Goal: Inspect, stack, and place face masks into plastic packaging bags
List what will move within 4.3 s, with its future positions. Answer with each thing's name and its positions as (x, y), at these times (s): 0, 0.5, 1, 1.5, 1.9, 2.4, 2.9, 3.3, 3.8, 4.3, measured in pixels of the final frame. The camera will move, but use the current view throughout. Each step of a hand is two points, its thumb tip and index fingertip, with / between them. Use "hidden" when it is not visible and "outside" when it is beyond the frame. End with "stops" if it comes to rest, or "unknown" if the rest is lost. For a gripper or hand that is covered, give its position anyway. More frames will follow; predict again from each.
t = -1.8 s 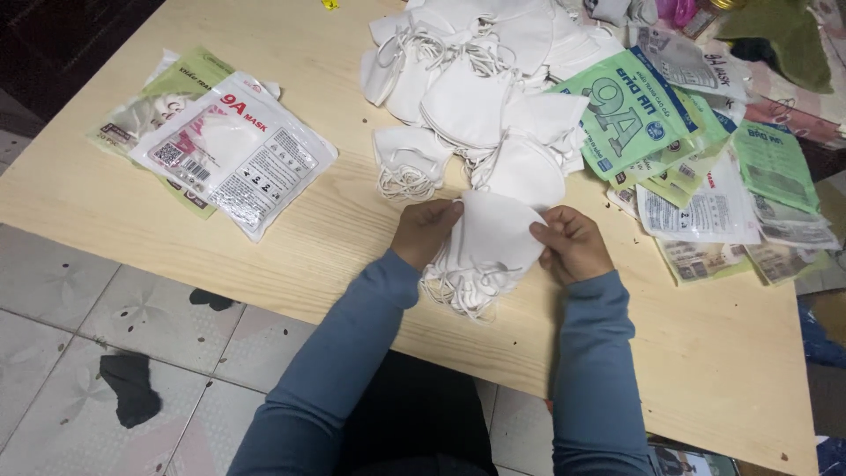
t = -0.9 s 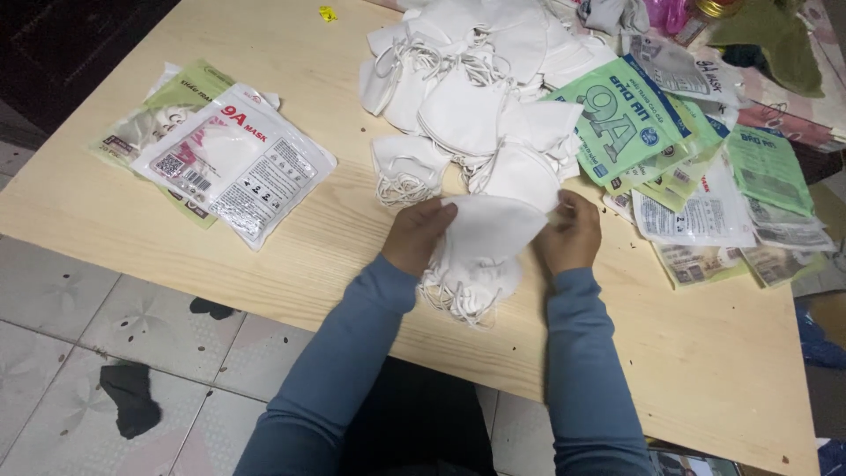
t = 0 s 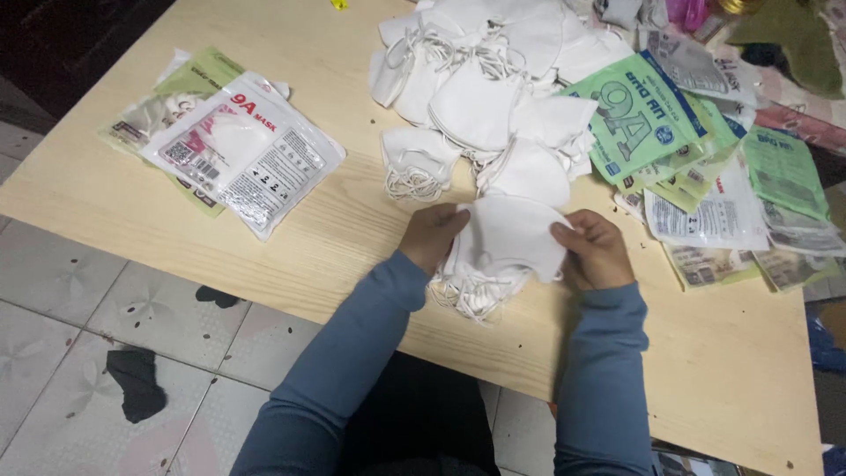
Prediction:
stack of white face masks: (484, 275) (484, 266) (491, 259) (487, 265) (488, 267) (481, 274) (488, 267) (493, 270) stops
white face mask: (517, 237) (497, 240) hidden hidden hidden hidden hidden hidden hidden hidden
white face mask: (530, 173) (530, 173) (530, 173) (525, 179) (527, 183) (528, 239) (503, 246) hidden hidden hidden
white face mask: hidden hidden hidden hidden hidden (529, 174) (529, 174) (529, 178) (563, 183) (509, 249)
left hand: (470, 208)/(469, 210) (466, 209)/(468, 207) (474, 214)/(469, 212) (474, 223)/(474, 220) (471, 224)/(472, 218) (476, 218)/(476, 215) (481, 216)/(478, 212) (481, 230)/(476, 221) (477, 234)/(489, 225) (476, 221)/(473, 236)
right hand: (550, 226)/(558, 225) (532, 226)/(539, 233) (552, 200)/(577, 191) (563, 193)/(571, 190) (556, 195)/(569, 192) (564, 231)/(570, 227) (540, 238)/(546, 237) (542, 207)/(576, 184) (605, 193)/(610, 194) (546, 233)/(549, 234)

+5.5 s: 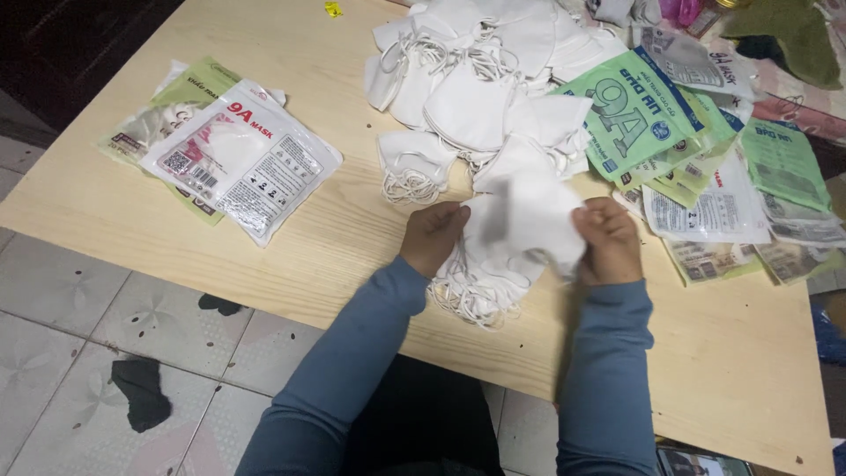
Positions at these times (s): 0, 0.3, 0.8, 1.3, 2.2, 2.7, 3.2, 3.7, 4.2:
stack of white face masks: (484, 275) (488, 275) (489, 281) (489, 260) (488, 266) (487, 271) (488, 273) (490, 285) (498, 258)
stack of white face masks: hidden hidden hidden hidden hidden hidden hidden (471, 215) (427, 206)
white face mask: (542, 219) (505, 239) hidden hidden hidden hidden hidden hidden hidden
white face mask: hidden (520, 173) (492, 219) hidden hidden hidden hidden hidden hidden
white face mask: hidden hidden (526, 162) (574, 211) (498, 249) hidden hidden hidden hidden
left hand: (465, 209)/(464, 211) (470, 213)/(474, 213) (450, 191)/(446, 196) (470, 209)/(471, 211) (472, 210)/(477, 208) (487, 223)/(488, 219) (486, 226)/(493, 222) (435, 183)/(443, 184) (398, 175)/(415, 173)
right hand: (578, 209)/(587, 206) (539, 220)/(545, 219) (538, 190)/(565, 176) (606, 196)/(616, 194) (517, 228)/(535, 214) (503, 237)/(518, 229) (508, 248)/(524, 242) (543, 216)/(542, 206) (487, 253)/(509, 213)

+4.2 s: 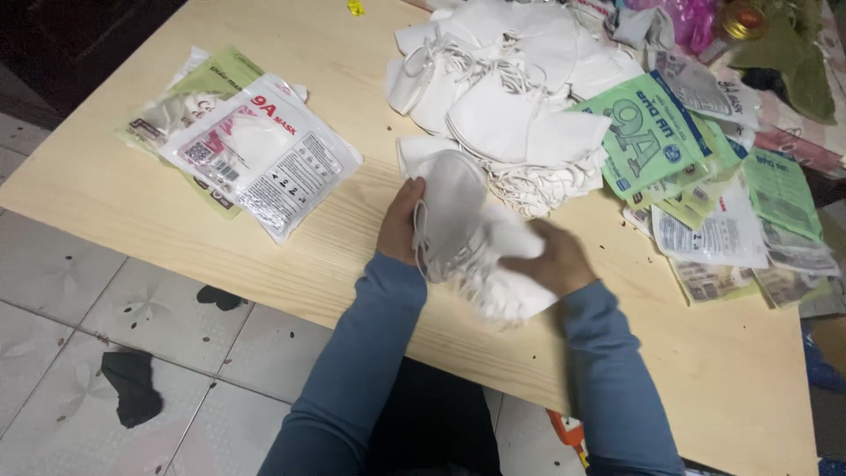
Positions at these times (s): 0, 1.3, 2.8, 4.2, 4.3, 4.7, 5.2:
stack of white face masks: (513, 268) (549, 191) stops
stack of white face masks: (449, 214) (502, 266) (495, 259) (492, 260) (492, 260) (489, 257) (490, 265)
white face mask: hidden (562, 190) (557, 201) (556, 209) (556, 210) (583, 222) (503, 254)
left hand: (423, 182)/(438, 180) (496, 226)/(498, 215) (484, 226)/(487, 215) (479, 224)/(482, 215) (480, 224)/(485, 215) (478, 223)/(476, 211) (491, 230)/(482, 211)
right hand: (502, 263)/(525, 225) (508, 245)/(519, 245) (555, 226)/(580, 214) (580, 219)/(596, 215) (575, 219)/(596, 209) (603, 219)/(613, 219) (516, 241)/(524, 238)

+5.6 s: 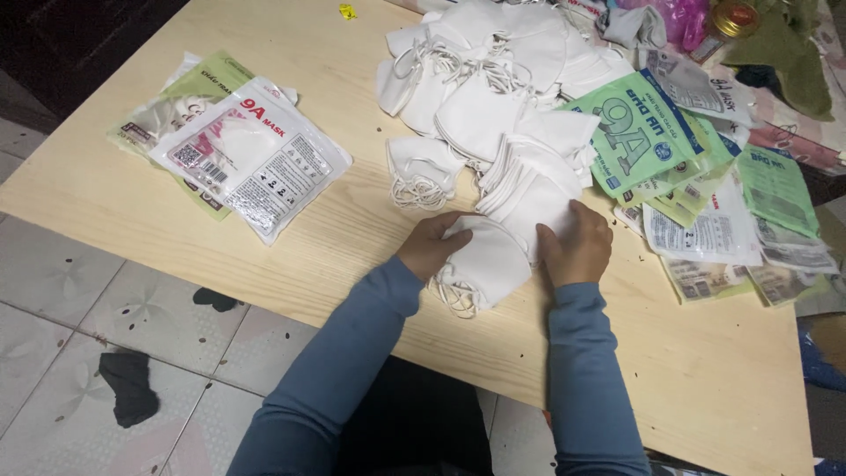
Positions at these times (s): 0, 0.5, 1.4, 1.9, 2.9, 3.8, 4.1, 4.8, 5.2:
white face mask: (542, 209) (577, 219) hidden hidden hidden hidden hidden hidden hidden
white face mask: hidden hidden hidden hidden hidden (540, 196) (540, 196) (572, 210) (488, 254)
right hand: (542, 225)/(574, 201) (592, 219)/(611, 222) unknown

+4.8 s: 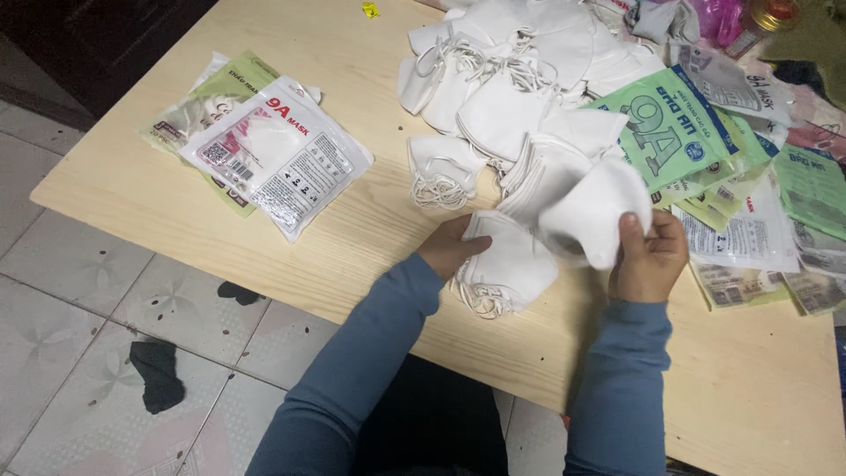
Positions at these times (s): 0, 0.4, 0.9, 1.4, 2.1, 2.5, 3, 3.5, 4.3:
stack of white face masks: (505, 263) (502, 268) (488, 318) (508, 308) (513, 314) (527, 292) (530, 221) (539, 234) (505, 255)
white face mask: (596, 212) (507, 255) hidden hidden hidden hidden hidden hidden hidden
left hand: (493, 239)/(491, 220) (505, 234)/(499, 220) (479, 281)/(461, 231) (467, 277)/(488, 265) (474, 283)/(496, 263) (477, 240)/(490, 229) (522, 208)/(520, 186) (515, 201)/(518, 191) (505, 182)/(507, 203)
right hand: (622, 213)/(640, 215) (524, 252)/(535, 238) (506, 346)/(509, 290) (499, 329)/(510, 296) (506, 314)/(513, 290) (525, 296)/(529, 271) (577, 226)/(581, 204) (553, 235)/(573, 221) (535, 258)/(539, 233)

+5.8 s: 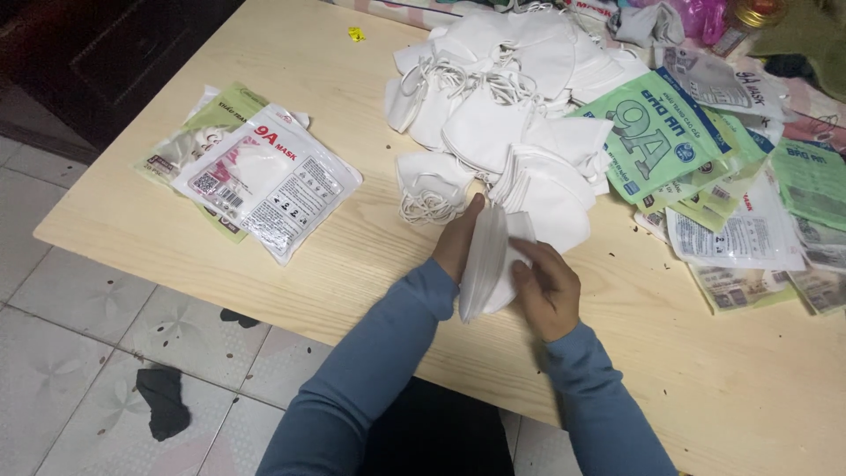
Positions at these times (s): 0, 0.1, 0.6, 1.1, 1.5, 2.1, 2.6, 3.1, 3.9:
right hand: (519, 264)/(521, 237) (512, 268)/(513, 242) (512, 265)/(512, 239) (521, 264)/(523, 235) (502, 273)/(514, 243) (514, 264)/(517, 236) (521, 264)/(531, 229) (517, 265)/(526, 230) (507, 271)/(511, 238)

